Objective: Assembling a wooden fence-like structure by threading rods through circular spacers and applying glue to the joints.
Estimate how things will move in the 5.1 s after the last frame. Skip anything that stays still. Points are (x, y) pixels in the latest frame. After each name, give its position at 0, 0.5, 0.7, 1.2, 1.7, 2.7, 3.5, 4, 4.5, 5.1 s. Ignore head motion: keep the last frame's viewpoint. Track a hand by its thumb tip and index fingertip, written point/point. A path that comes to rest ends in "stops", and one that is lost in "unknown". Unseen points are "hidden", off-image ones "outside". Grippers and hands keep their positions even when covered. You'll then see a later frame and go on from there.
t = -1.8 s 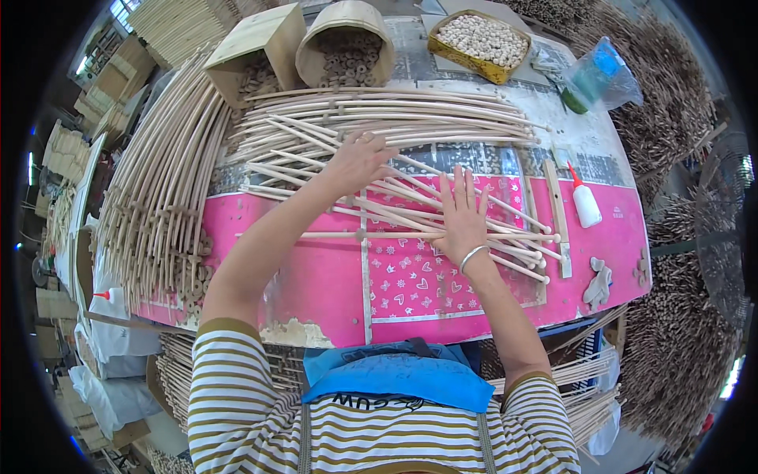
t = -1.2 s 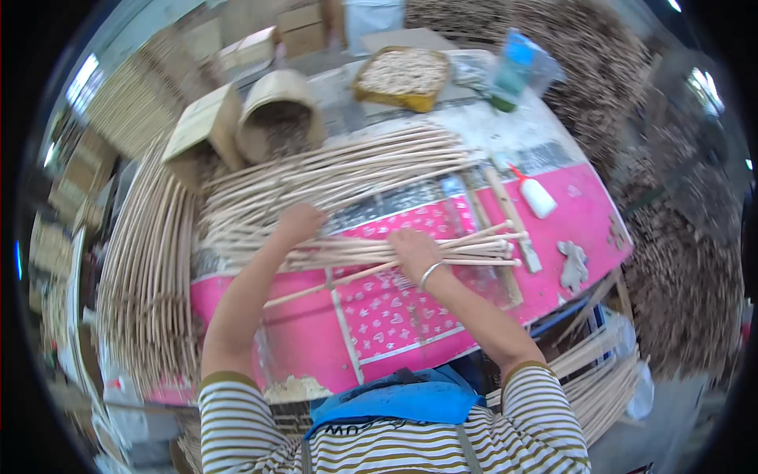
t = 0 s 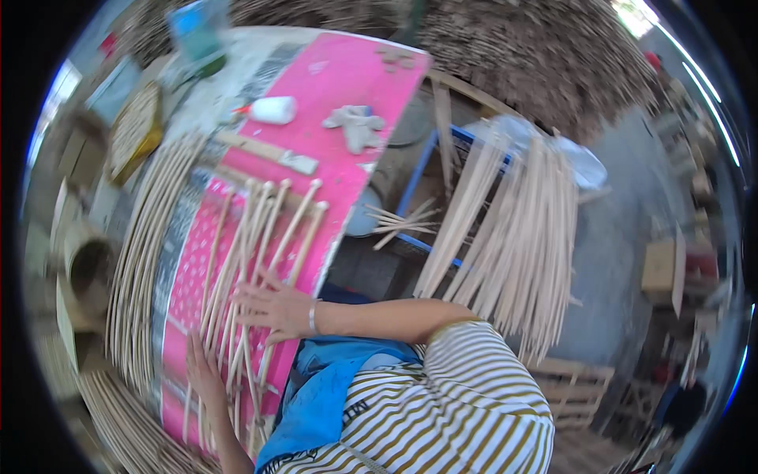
bunch of ball-tipped wooden rods: (243, 314) (226, 300) (229, 301) (227, 299) (222, 283) (211, 278) (209, 277) (205, 277) (196, 335) (196, 339)
ball-tipped wooden rod: hidden hidden hidden hidden (199, 268) (193, 261) (182, 259) stops
left hand: (208, 351)/(192, 330) (187, 327)/(174, 311) (189, 328)/(176, 311) (186, 310)/(181, 300) (175, 299)/(177, 295) (181, 285)/(177, 280) (227, 313)/(215, 291) (197, 300)/(193, 276) (219, 294)/(212, 281) (215, 302)/(213, 296)
right hand: (271, 346)/(238, 320) (222, 304)/(218, 289) (232, 304)/(231, 290) (231, 289)/(218, 285) (214, 246)/(201, 242) (245, 186)/(238, 183) (263, 182)/(249, 174) (268, 178)/(249, 164) (193, 225)/(177, 218) (184, 276)/(173, 273)

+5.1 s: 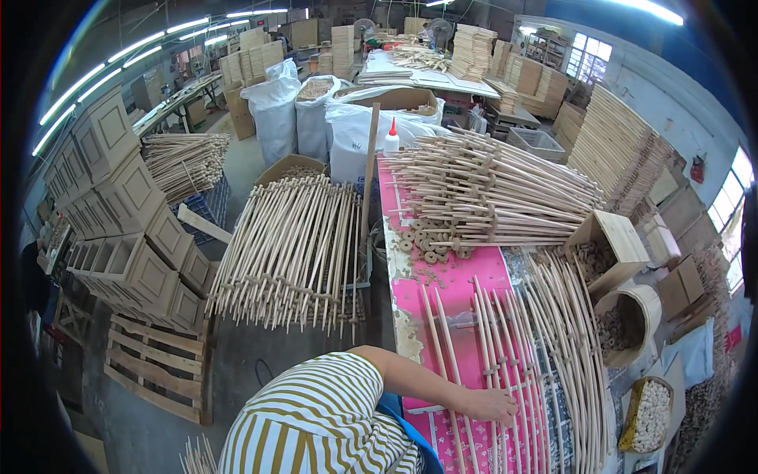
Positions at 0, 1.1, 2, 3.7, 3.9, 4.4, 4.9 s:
bunch of ball-tipped wooden rods: (503, 385) (506, 419) (507, 432) stops
ball-tipped wooden rod: (445, 385) (445, 385) (445, 385) (445, 385) (435, 442) (481, 440) (482, 443)
left hand: (500, 423)/(503, 425) (507, 400)/(519, 411) (508, 426)/(519, 436) (469, 440)/(490, 448) (439, 440)/(458, 451) (481, 439)/(503, 447) (565, 424)/(577, 428)
right hand: (536, 436)/(547, 424) outside outside outside outside outside outside

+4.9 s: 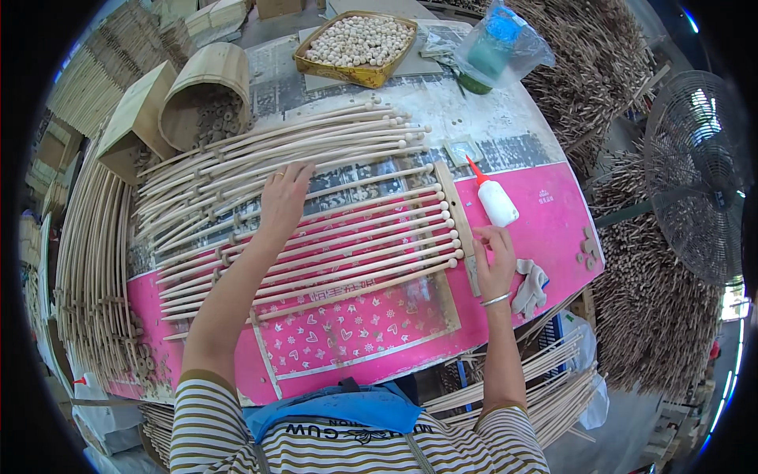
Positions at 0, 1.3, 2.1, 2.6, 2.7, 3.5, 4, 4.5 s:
bunch of ball-tipped wooden rods: (314, 249) (315, 249) (317, 249) (316, 252) (316, 253) (314, 260) stops
ball-tipped wooden rod: (296, 199) (296, 199) (296, 199) (296, 203) (298, 215) stops
white glue bottle with red nozzle: (495, 201) (495, 201) (494, 200) (498, 213) (493, 215) (460, 209) (454, 209) (457, 215)
left hand: (304, 187)/(314, 168) (308, 327)/(324, 305) (317, 315)/(336, 291) (328, 223)/(319, 187) (332, 232)/(321, 196) unknown
right hand: (480, 241)/(480, 231) (457, 266)/(458, 261) (492, 211)/(510, 202) (500, 223)/(510, 210) (495, 227)/(507, 211) (466, 221)/(478, 196) (460, 223)/(472, 197) (462, 230)/(476, 205)

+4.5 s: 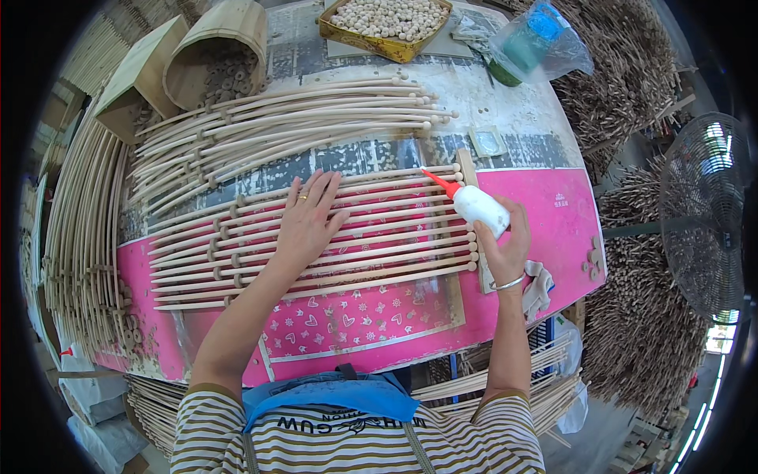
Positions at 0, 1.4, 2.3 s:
white glue bottle with red nozzle: (478, 209) (476, 240) (480, 261)
right hand: (481, 224)/(498, 201) (479, 256)/(498, 233) (480, 278)/(502, 256)

